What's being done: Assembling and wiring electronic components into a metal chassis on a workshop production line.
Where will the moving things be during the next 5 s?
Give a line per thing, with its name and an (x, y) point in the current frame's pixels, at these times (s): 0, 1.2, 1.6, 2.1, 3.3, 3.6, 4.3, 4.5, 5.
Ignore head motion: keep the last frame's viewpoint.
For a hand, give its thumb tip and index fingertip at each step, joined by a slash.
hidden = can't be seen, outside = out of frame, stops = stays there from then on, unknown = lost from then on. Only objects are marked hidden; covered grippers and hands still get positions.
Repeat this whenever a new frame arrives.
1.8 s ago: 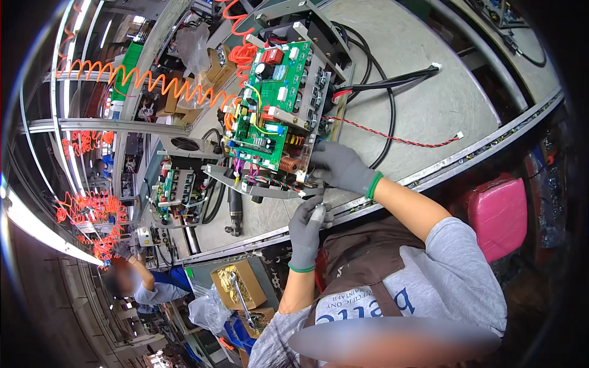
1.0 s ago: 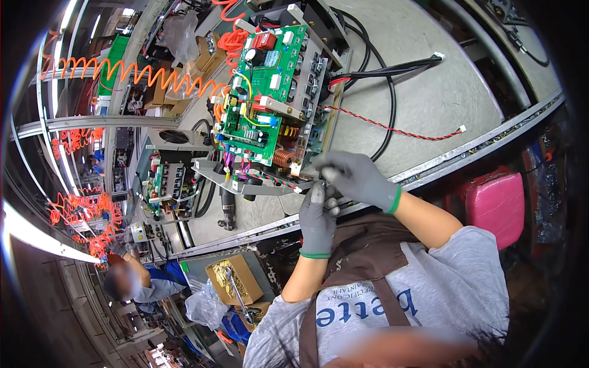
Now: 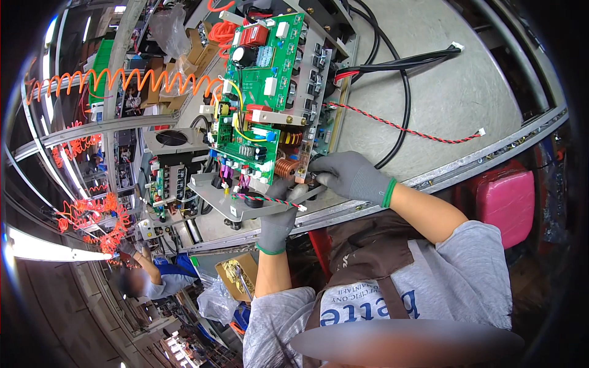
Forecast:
black right-angle pneumatic wrench: (228, 208) (228, 208) (228, 208) (228, 208) (231, 192) (207, 191) (263, 256) (268, 247) (265, 243)
yellow and black pneumatic screwdriver: hidden hidden hidden (205, 138) (205, 138) (205, 138) (199, 131) (198, 129) (193, 124)
left hand: (301, 189)/(295, 178) (302, 176)/(301, 175) (307, 174)/(306, 174) (313, 172)/(310, 174) (246, 171)/(231, 167) (221, 176)/(208, 166) (286, 243)/(274, 244) (290, 233)/(278, 233) (285, 229)/(275, 228)
right hand: (320, 177)/(313, 170) (313, 174)/(323, 176) (313, 171)/(326, 173) (314, 171)/(323, 175) (338, 164)/(344, 157) (225, 26)/(238, 20) (236, 105)/(228, 105) (234, 110)/(224, 109) (208, 75)/(201, 85)

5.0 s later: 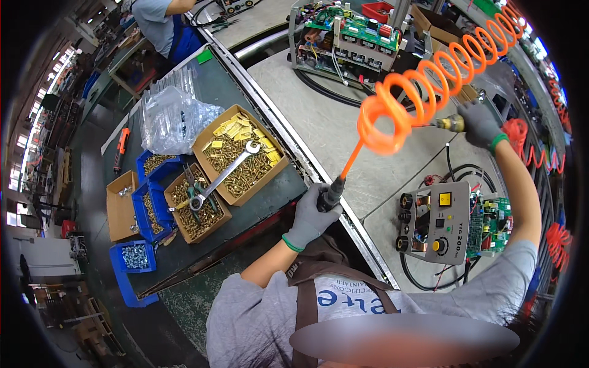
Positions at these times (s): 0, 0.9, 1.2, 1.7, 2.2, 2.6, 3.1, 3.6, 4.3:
black right-angle pneumatic wrench: (329, 197) (322, 217) stops
yellow and black pneumatic screwdriver: (456, 123) (427, 356) (423, 350) (423, 338) (413, 341) (410, 336) (418, 330) (443, 329) (461, 306)
left hand: (339, 208)/(331, 192) (249, 159)/(246, 151) (241, 154)/(236, 155) (227, 164)/(224, 155) (415, 276)/(416, 274) (427, 274)/(416, 272) (427, 270)/(423, 267) (442, 265)/(447, 244) (448, 262)/(461, 250)
right hand: (472, 127)/(464, 115) (425, 364)/(436, 351) (415, 357)/(426, 347) (411, 344)/(412, 337) (395, 352)/(401, 342) (393, 348)/(402, 338) (403, 343)/(411, 334) (427, 336)/(429, 330) (449, 308)/(445, 307)

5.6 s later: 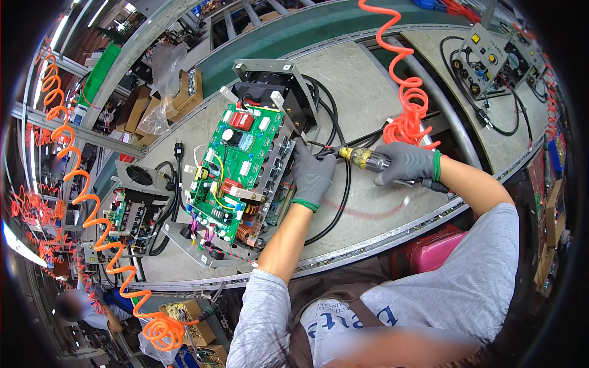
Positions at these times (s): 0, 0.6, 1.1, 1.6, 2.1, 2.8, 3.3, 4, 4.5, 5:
black right-angle pneumatic wrench: (217, 308) (217, 308) (217, 308) (216, 301) (288, 342) (293, 254) (295, 250) stops
yellow and black pneumatic screwdriver: (375, 161) (400, 167) (424, 154) (399, 177) (408, 166) stops
left hand: (327, 157)/(296, 138) (329, 255)/(328, 240) (258, 286)/(248, 290) (252, 289)/(250, 290) (323, 311)/(316, 297) (272, 250)/(249, 234) (277, 246)/(255, 231) (273, 243)/(262, 231) (273, 241)/(255, 229) (271, 239)/(256, 224)
right hand: (379, 185)/(381, 167) (406, 191)/(409, 175) (436, 174)/(428, 159) (394, 195)/(377, 180) (339, 309)/(340, 290) (310, 256)/(329, 239) (319, 266)/(327, 244) (312, 266)/(321, 246) stops

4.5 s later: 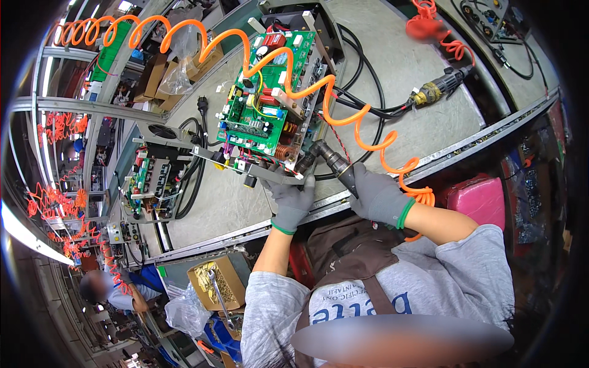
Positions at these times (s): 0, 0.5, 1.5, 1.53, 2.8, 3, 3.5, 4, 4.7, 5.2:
metal welder chassis with green circuit board: (271, 99) (268, 98) (268, 101) (270, 100) (276, 92) (297, 105) (341, 93) (344, 43) (336, 74) (290, 97)
black right-angle pneumatic wrench: (340, 167) (341, 169) (263, 263) (262, 260) (240, 259) stops
yellow and black pneumatic screwdriver: (440, 86) (440, 86) (440, 86) (440, 86) (480, 90) (482, 128) (452, 169) (472, 20) (432, 135) (402, 88)
left hand: (311, 177)/(292, 163) (308, 177)/(292, 161) (265, 249)/(256, 249) (264, 247)/(254, 246) (222, 161)/(238, 146) (268, 180)/(275, 170) (390, 194)/(380, 183) (392, 137)/(385, 124) (295, 125)/(281, 114) (298, 190)/(272, 182)
right hand: (356, 199)/(363, 176) (356, 199)/(361, 175) (298, 188)/(291, 170) (298, 188)/(290, 170) (483, 106)/(486, 92) (482, 152)/(472, 138) (447, 190)/(436, 152) (466, 25)/(461, 17) (438, 152)/(429, 125) (404, 97)/(397, 81)

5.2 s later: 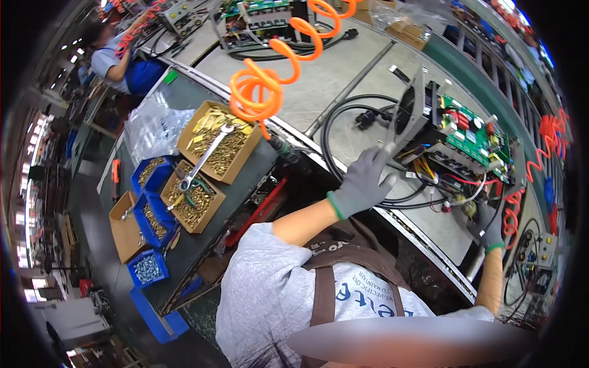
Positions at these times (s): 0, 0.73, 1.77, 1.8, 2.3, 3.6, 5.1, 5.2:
yellow and black pneumatic screwdriver: (472, 212) (416, 277) (400, 252) (400, 251) (400, 248) (401, 245) (395, 230) (393, 231)
yellow ground wire with blue terminal: (410, 145) (410, 145) (410, 145) (410, 145) (410, 145) (403, 150) (398, 146) (396, 147)
left hand: (393, 174)/(389, 149) (216, 149)/(211, 149) (387, 176)/(386, 180) (386, 176)/(385, 180) (387, 174)/(383, 177) (391, 165)/(386, 160) (402, 159)/(394, 154) (404, 157)/(393, 154)
right hand: (467, 216)/(474, 205) (408, 295)/(421, 284) (388, 269)/(396, 256) (389, 269)/(396, 255) (390, 266)/(396, 254) (391, 261)/(392, 257) (390, 234)/(378, 233) (391, 234)/(377, 235)

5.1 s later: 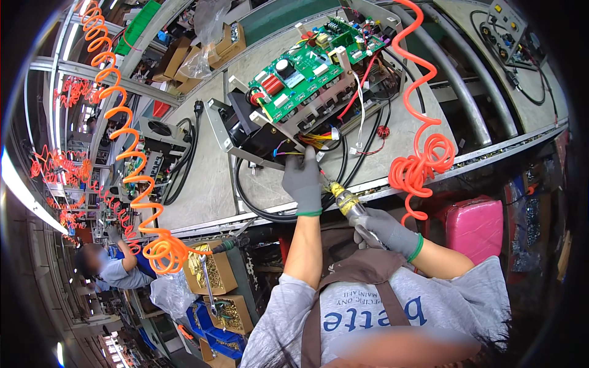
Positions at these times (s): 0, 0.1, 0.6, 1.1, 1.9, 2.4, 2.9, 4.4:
yellow and black pneumatic screwdriver: (354, 212) (354, 213) (341, 214) (338, 213) (411, 189) (412, 117) stops
yellow ground wire with blue terminal: (287, 153) (288, 153) (292, 152) (292, 149) (264, 129) stops
left hand: (309, 149)/(303, 151) (309, 145)/(304, 150) (311, 146)/(307, 156) (311, 150)/(307, 153) (296, 163)/(285, 162) (286, 144)/(271, 141) (305, 135)/(298, 129) (309, 135)/(302, 132)
right hand: (354, 218)/(351, 223) (355, 217)/(352, 225) (341, 225)/(343, 226) (337, 225)/(341, 223) (425, 193)/(416, 173) (387, 144)/(376, 129) (323, 118)/(324, 121) (323, 125)/(316, 108)

